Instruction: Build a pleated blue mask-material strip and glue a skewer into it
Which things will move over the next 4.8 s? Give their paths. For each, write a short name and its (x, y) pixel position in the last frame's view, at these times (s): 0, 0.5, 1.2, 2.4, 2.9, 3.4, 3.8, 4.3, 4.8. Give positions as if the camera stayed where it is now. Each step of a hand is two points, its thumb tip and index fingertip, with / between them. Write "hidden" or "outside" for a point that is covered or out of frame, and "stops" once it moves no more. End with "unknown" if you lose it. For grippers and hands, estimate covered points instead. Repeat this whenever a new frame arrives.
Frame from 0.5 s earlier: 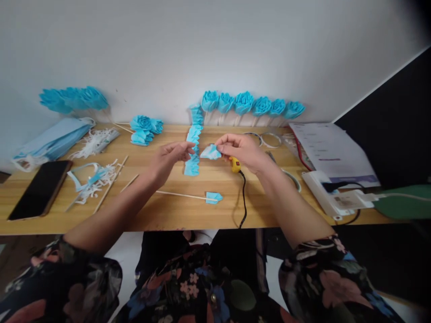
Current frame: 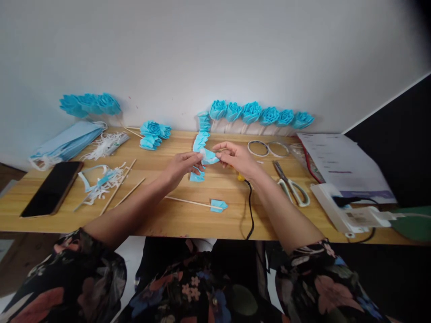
small blue and white mask-fabric piece: (209, 157) (207, 159) (200, 161) (202, 167) (204, 169) (210, 160) (204, 166) (205, 164) (213, 161)
left hand: (206, 154)/(205, 163) (196, 153)/(200, 159) (197, 155)/(197, 165) (203, 160)/(200, 171) (204, 160)/(200, 171) (204, 163)/(201, 170) (204, 166)/(198, 172) (199, 166)/(196, 172) (205, 168)/(207, 169)
right hand: (213, 156)/(212, 151) (211, 158)/(209, 154) (210, 163)/(207, 156) (207, 169)/(201, 165) (209, 165)/(208, 160) (214, 160)/(213, 147) (208, 166)/(204, 152) (212, 161)/(210, 148) (218, 155)/(218, 144)

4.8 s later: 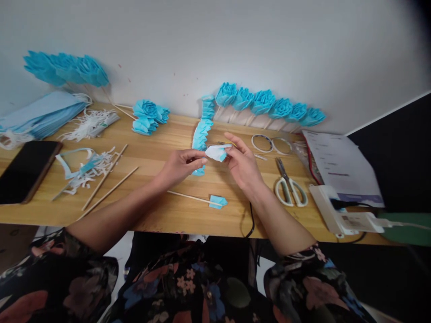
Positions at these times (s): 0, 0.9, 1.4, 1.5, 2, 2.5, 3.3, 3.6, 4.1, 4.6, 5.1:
small blue and white mask-fabric piece: (217, 153) (209, 161) (202, 156) (202, 156) (201, 154) (203, 156) (202, 152) (204, 153) stops
left hand: (209, 162)/(209, 162) (211, 156)/(207, 154) (201, 147)/(199, 152) (200, 145)/(198, 151) (201, 147)/(199, 151) (196, 140)/(198, 146) (202, 147)/(201, 149) (204, 150)/(204, 149) (203, 151)/(204, 149) (199, 150)/(202, 141) (200, 152)/(204, 142)
right hand: (223, 148)/(224, 135) (212, 157)/(211, 142) (218, 151)/(213, 141) (220, 153)/(214, 141) (206, 165)/(200, 159) (215, 162)/(210, 164) (213, 162)/(206, 156) (211, 162)/(204, 156) (214, 159)/(209, 160) (221, 156)/(215, 145) (216, 158)/(210, 148)

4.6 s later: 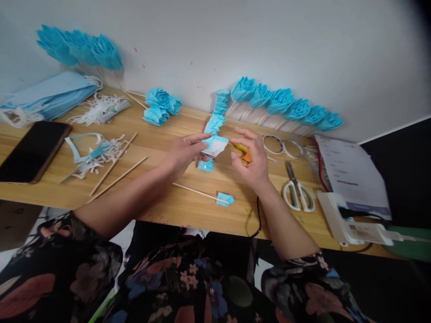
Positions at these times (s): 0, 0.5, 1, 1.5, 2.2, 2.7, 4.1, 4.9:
small blue and white mask-fabric piece: (215, 145) (216, 148) (219, 164) (226, 143) (233, 144) (226, 146) (222, 147) (227, 150)
left hand: (211, 145)/(214, 137) (211, 147)/(215, 138) (215, 160)/(222, 140) (217, 142)/(220, 138) (224, 157)/(216, 160) (228, 154)/(215, 155) (224, 151)/(208, 159) (226, 158)/(213, 166)
right hand: (233, 153)/(229, 142) (228, 155)/(224, 143) (222, 157)/(219, 147) (226, 152)/(226, 142) (226, 151)/(227, 151) (217, 155)/(219, 151) (219, 155)/(218, 155) (225, 151)/(227, 156)

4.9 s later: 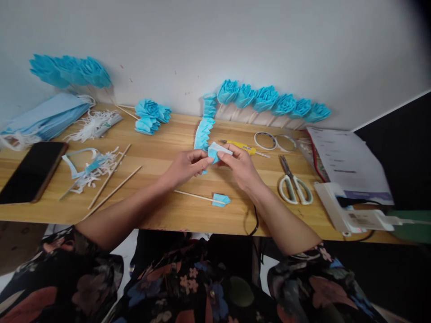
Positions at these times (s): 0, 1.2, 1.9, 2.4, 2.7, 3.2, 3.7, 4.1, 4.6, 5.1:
small blue and white mask-fabric piece: (217, 152) (214, 155) (213, 159) (214, 165) (214, 167) (217, 165) (211, 163) (211, 165) (209, 165) (208, 161)
left hand: (216, 160)/(205, 168) (218, 160)/(206, 165) (217, 160)/(207, 166) (214, 164)/(206, 169) (216, 165)/(206, 171) (217, 162)/(212, 168) (214, 159)/(205, 167) (212, 160)/(205, 167) (215, 156)/(207, 162) (212, 153)/(209, 158)
right hand: (215, 153)/(217, 157) (212, 156)/(210, 141) (213, 154)/(211, 143) (213, 159)/(210, 148) (214, 161)/(208, 148) (213, 158)/(210, 143) (222, 150)/(216, 145) (217, 155)/(212, 156) (215, 158)/(209, 159) (218, 159)/(208, 155)

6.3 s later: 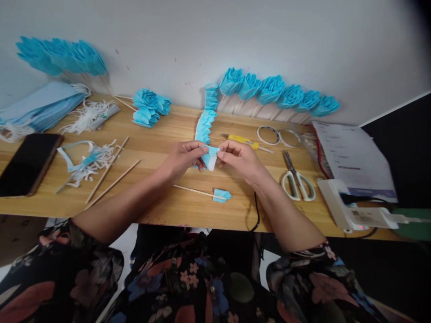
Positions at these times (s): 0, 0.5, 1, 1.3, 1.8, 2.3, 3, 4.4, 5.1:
small blue and white mask-fabric piece: (211, 157) (210, 156) (205, 148) (199, 136) (197, 136) (198, 138) (200, 141) (199, 139) (205, 143)
yellow hot glue gun: (244, 142) (244, 142) (244, 142) (244, 146) (284, 102) (241, 134) (234, 139) (245, 141) (248, 143)
left hand: (216, 150)/(209, 157) (216, 154)/(209, 157) (209, 145)/(201, 150) (202, 139)/(198, 145) (195, 134)/(193, 139) (195, 136)/(194, 142) (198, 137)/(196, 143) (200, 135)/(195, 141) (206, 139)/(201, 146)

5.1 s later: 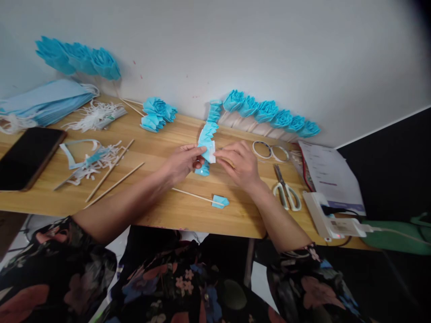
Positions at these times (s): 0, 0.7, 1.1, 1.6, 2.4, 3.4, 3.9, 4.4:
small blue and white mask-fabric piece: (209, 152) (210, 151) (212, 153) (213, 155) (210, 159) (217, 154) (213, 159) (218, 154)
left hand: (210, 148)/(205, 154) (214, 154)/(206, 160) (215, 156)/(208, 161) (216, 158)/(208, 162) (213, 160)/(207, 162) (222, 164)/(210, 160) (213, 163)/(203, 164) (221, 162)/(210, 160)
right hand: (217, 158)/(211, 156) (217, 158)/(217, 159) (216, 157)/(218, 158) (216, 156)/(220, 156) (216, 158)/(219, 144) (219, 158)/(219, 138) (214, 165)/(213, 143) (216, 160)/(213, 143)

